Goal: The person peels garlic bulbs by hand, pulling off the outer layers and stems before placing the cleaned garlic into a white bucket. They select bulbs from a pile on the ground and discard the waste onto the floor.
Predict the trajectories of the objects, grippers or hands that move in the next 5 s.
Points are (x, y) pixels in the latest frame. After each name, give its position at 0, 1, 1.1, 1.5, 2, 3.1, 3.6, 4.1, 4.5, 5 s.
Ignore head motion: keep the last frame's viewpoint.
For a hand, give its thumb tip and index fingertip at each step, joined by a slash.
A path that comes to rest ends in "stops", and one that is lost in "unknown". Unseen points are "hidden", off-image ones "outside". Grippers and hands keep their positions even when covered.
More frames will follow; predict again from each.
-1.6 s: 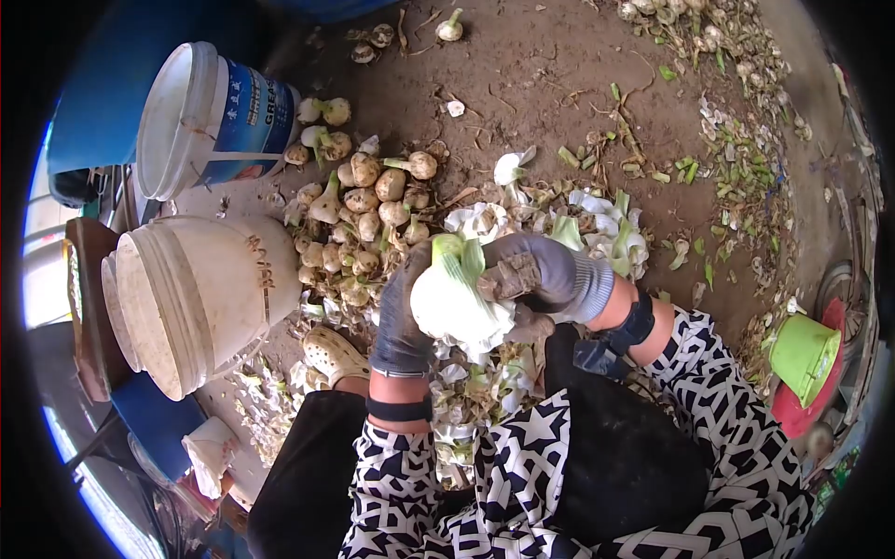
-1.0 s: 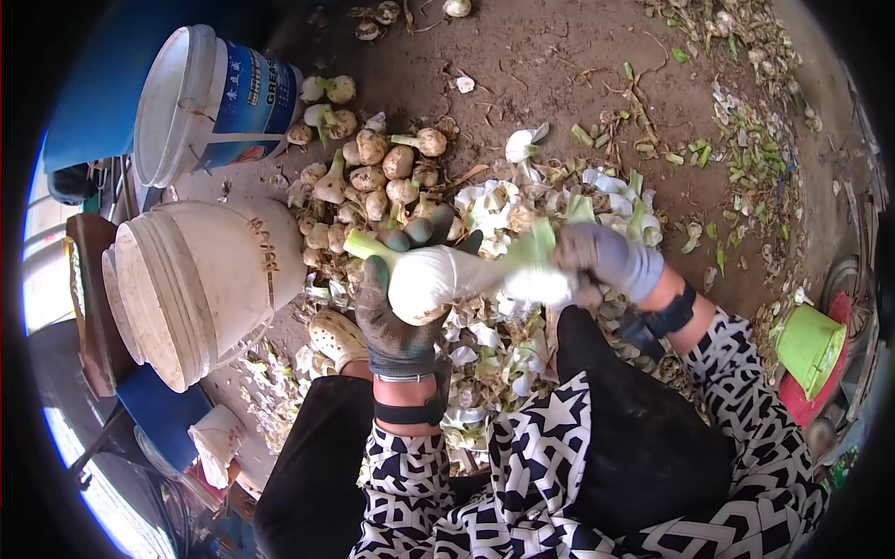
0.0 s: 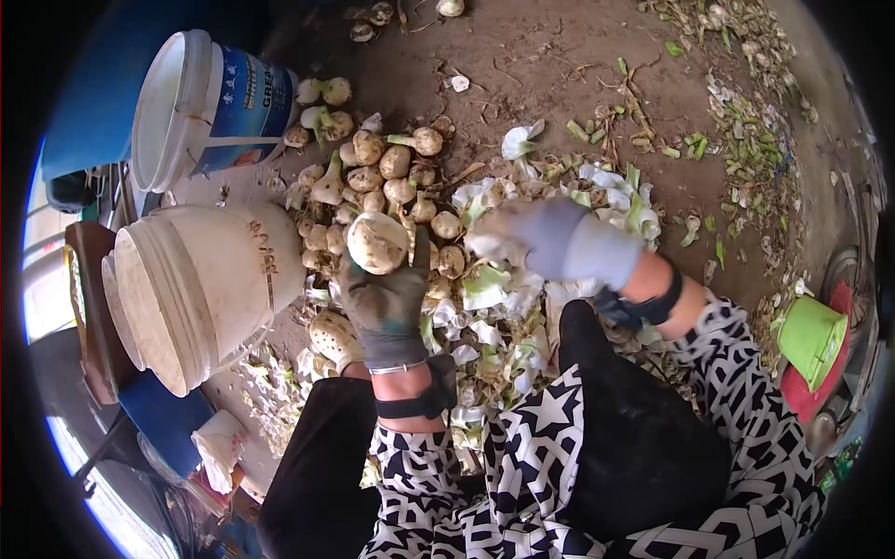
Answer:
large garlic bulb with green stem: (378, 243) (433, 237) (439, 260) (269, 304) hidden hidden hidden hidden hidden hidden
small garlic bulb: (450, 261) (450, 261) (450, 261) (450, 261) (461, 278) (464, 303) (447, 305) (353, 275) hidden hidden
garlic bulb with long stem: (446, 225) (446, 225) (446, 225) (446, 225) (446, 225) (446, 225) (446, 225) (446, 225) (435, 234) (477, 261)
left hand: (346, 247)/(362, 220) (392, 241)/(392, 242) (390, 255)/(394, 247) (239, 327)/(263, 278) (439, 300)/(438, 299) (447, 275)/(449, 266) (409, 281)/(430, 268) (309, 279)/(327, 245) (261, 319)/(286, 282) (503, 276)/(468, 239)
right hand: (509, 244)/(481, 216) (485, 238)/(489, 232) (519, 186)/(523, 182) (513, 222)/(530, 214) (477, 285)/(469, 262) (505, 272)/(473, 273) (571, 229)/(546, 250) (629, 229)/(636, 212) (450, 265)/(427, 243) (520, 239)/(516, 213)

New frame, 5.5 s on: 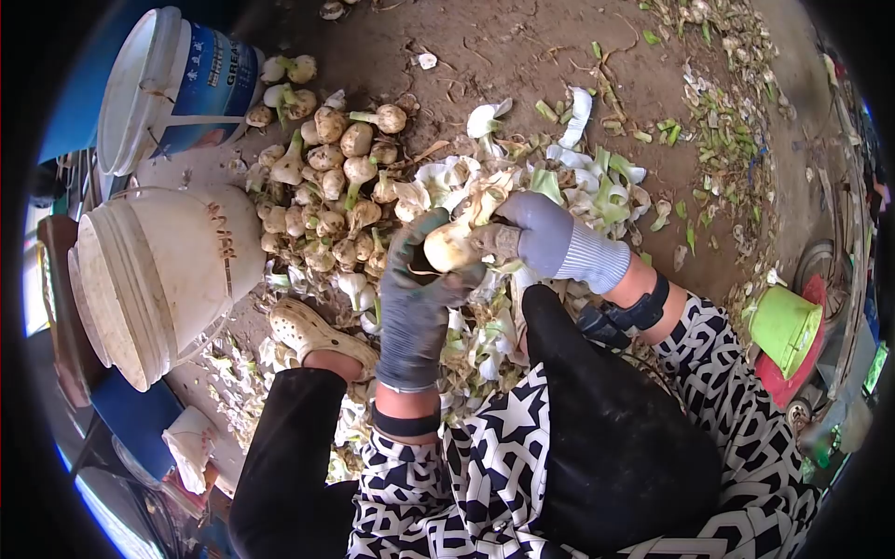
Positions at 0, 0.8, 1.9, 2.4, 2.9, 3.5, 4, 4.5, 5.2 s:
garlic bulb with long stem: (447, 247) (455, 267) (366, 243) (115, 338) hidden hidden hidden hidden hidden
round garlic bulb: hidden hidden hidden hidden (392, 281) (413, 255) (413, 295) (364, 261) (389, 227)
left hand: (464, 263)/(441, 222) (431, 255)/(432, 235) (334, 248)/(356, 215) (99, 344)/(90, 349) (415, 296)/(381, 254) (442, 263)/(397, 232) (385, 212)/(427, 241) (316, 246)/(344, 222) (338, 237)/(364, 202)
right hand: (476, 237)/(479, 232) (497, 262)/(487, 260) (463, 244)/(461, 228) (486, 274)/(472, 252) (408, 254)/(400, 250) (436, 235)/(418, 210) (441, 325)/(430, 323) (490, 268)/(474, 271) (412, 256)/(417, 220)

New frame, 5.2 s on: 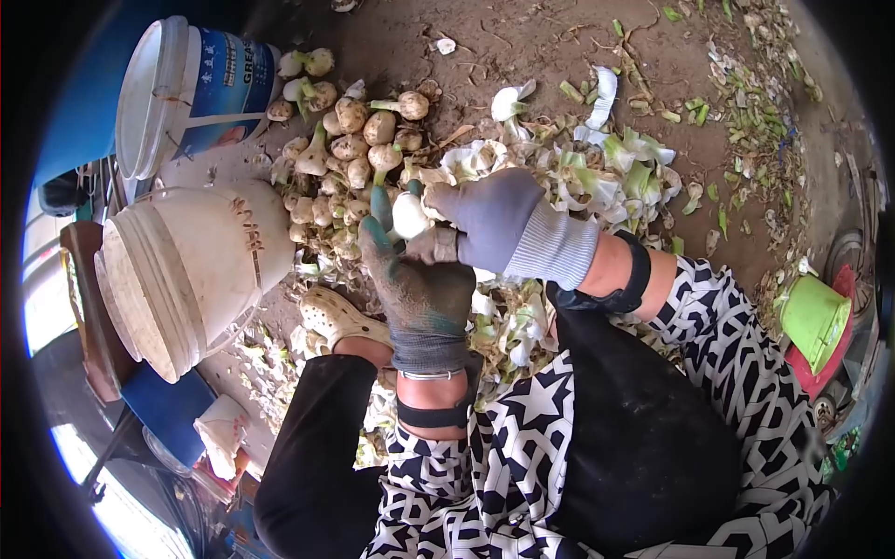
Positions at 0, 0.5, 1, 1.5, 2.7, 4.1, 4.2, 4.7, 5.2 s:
round garlic bulb: (411, 215) (394, 244) (414, 230) (338, 255) hidden hidden hidden hidden hidden
round garlic bulb: hidden hidden hidden hidden (451, 208) (405, 242) (396, 246) (381, 251) (118, 169)
left hand: (359, 227)/(386, 191) (362, 231)/(387, 200) (384, 231)/(410, 203) (292, 249)/(318, 217) (480, 227)/(422, 188) (380, 218)/(411, 195) (407, 221)/(415, 202) (364, 237)/(403, 201) (111, 179)/(154, 110)
right hand: (435, 243)/(440, 207) (534, 135)/(550, 122) (436, 235)/(461, 205) (558, 141)/(556, 128) (452, 189)/(469, 178) (561, 235)/(547, 209) (532, 227)/(518, 185) (479, 318)/(471, 319) (521, 176)/(523, 170)

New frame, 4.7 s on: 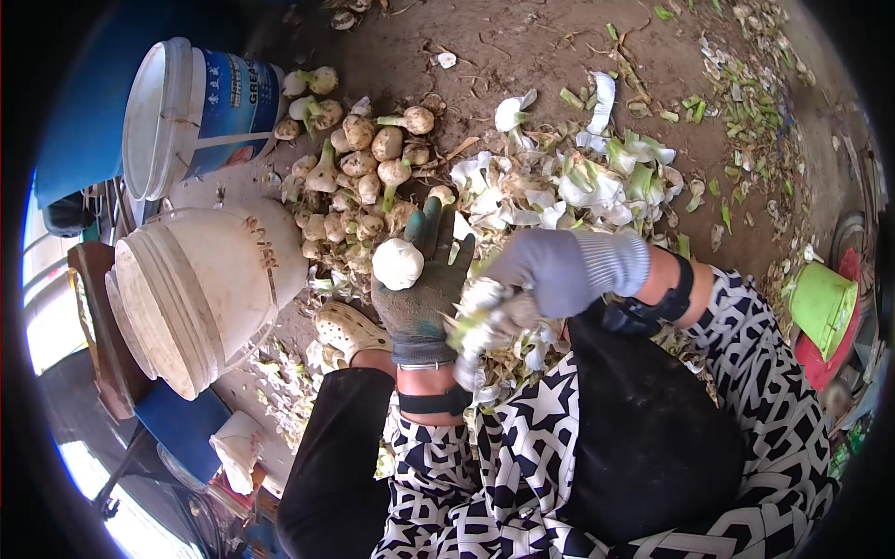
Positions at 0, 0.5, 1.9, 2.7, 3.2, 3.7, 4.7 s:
round garlic bulb: (397, 264) (133, 190) hidden hidden hidden hidden hidden
small garlic bulb: (442, 197) (442, 197) (445, 227) (402, 257) (294, 204) hidden hidden
garlic bulb with slim green stem: (418, 120) (418, 120) (418, 120) (418, 120) (418, 120) (419, 132) (429, 204)
left hand: (380, 251)/(416, 215) (126, 201)/(166, 133) (427, 227)/(442, 214) (359, 227)/(399, 197) (256, 208)/(285, 166) (418, 190)/(356, 166) (379, 189)/(436, 183)
right hand: (497, 324)/(489, 325) (528, 185)/(529, 179) (472, 219)/(475, 192) (551, 226)/(540, 238) (513, 216)/(525, 206) (406, 136)/(420, 115) (501, 214)/(498, 207)

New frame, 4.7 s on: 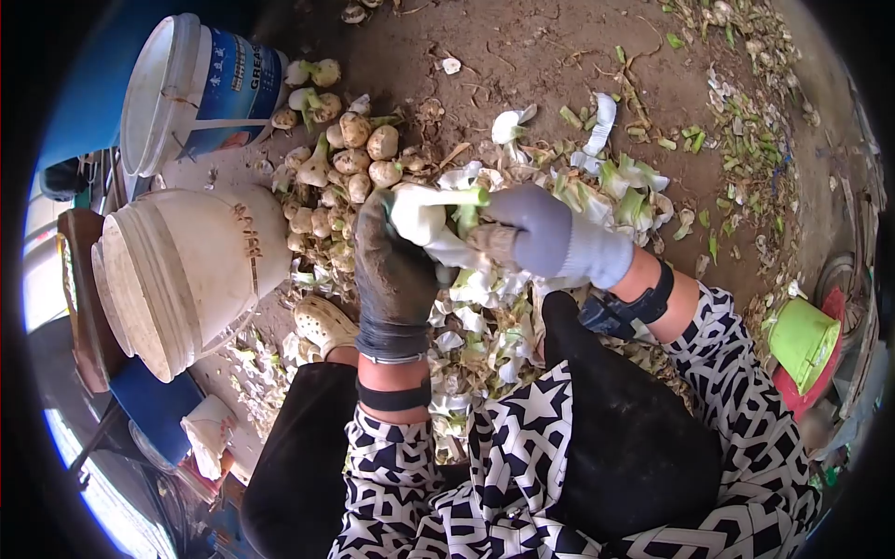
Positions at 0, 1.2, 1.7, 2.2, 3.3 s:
garlic bulb with slim green stem: (417, 214) (417, 209) (411, 236) (413, 256) (374, 261)
left hand: (368, 195)/(426, 194) (448, 230)/(399, 189) (364, 223)/(398, 197) (383, 234)/(394, 216) (316, 242)/(362, 208)
right hand: (487, 229)/(486, 222) (431, 223)/(436, 204) (503, 210)/(505, 199) (418, 257)/(443, 267) (413, 272)/(424, 246)

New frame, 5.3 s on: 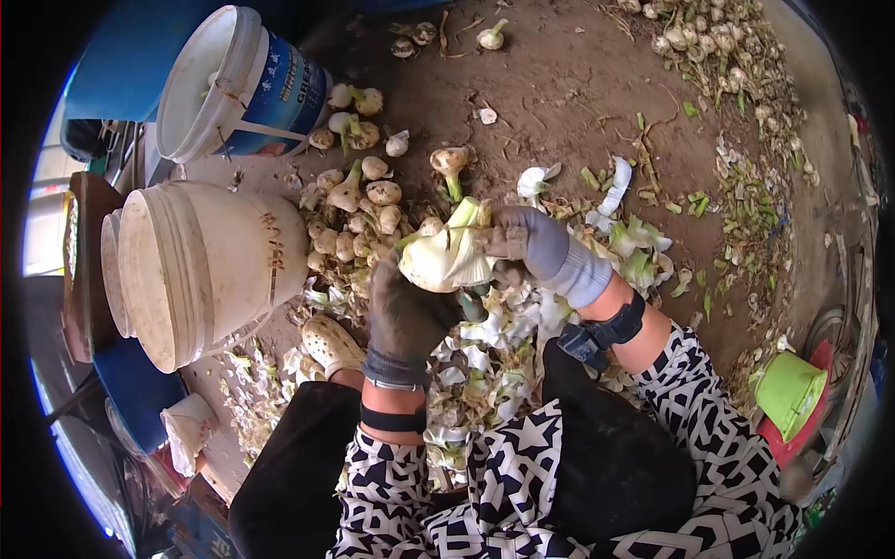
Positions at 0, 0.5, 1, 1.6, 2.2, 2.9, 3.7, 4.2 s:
large speckled garlic bulb: (431, 261) (440, 278) (432, 308) (431, 305) (379, 294) (152, 288) hidden hidden
brownish garlic bulb with green stem: (449, 162) (449, 162) (449, 162) (449, 162) (449, 162) (441, 160) (410, 263) (411, 282)
left hand: (411, 256)/(441, 233) (428, 278)/(425, 257) (390, 280)/(430, 256) (431, 298)/(425, 264) (358, 277)/(393, 232) (151, 300)/(174, 243) (413, 284)/(383, 227) (404, 275)/(400, 255)
right hand: (477, 241)/(458, 235) (476, 266)/(457, 264) (533, 284)/(525, 272) (459, 317)/(467, 308) (455, 296)/(448, 278) (447, 174)/(435, 163) (444, 242)/(442, 237) (449, 272)/(425, 266)

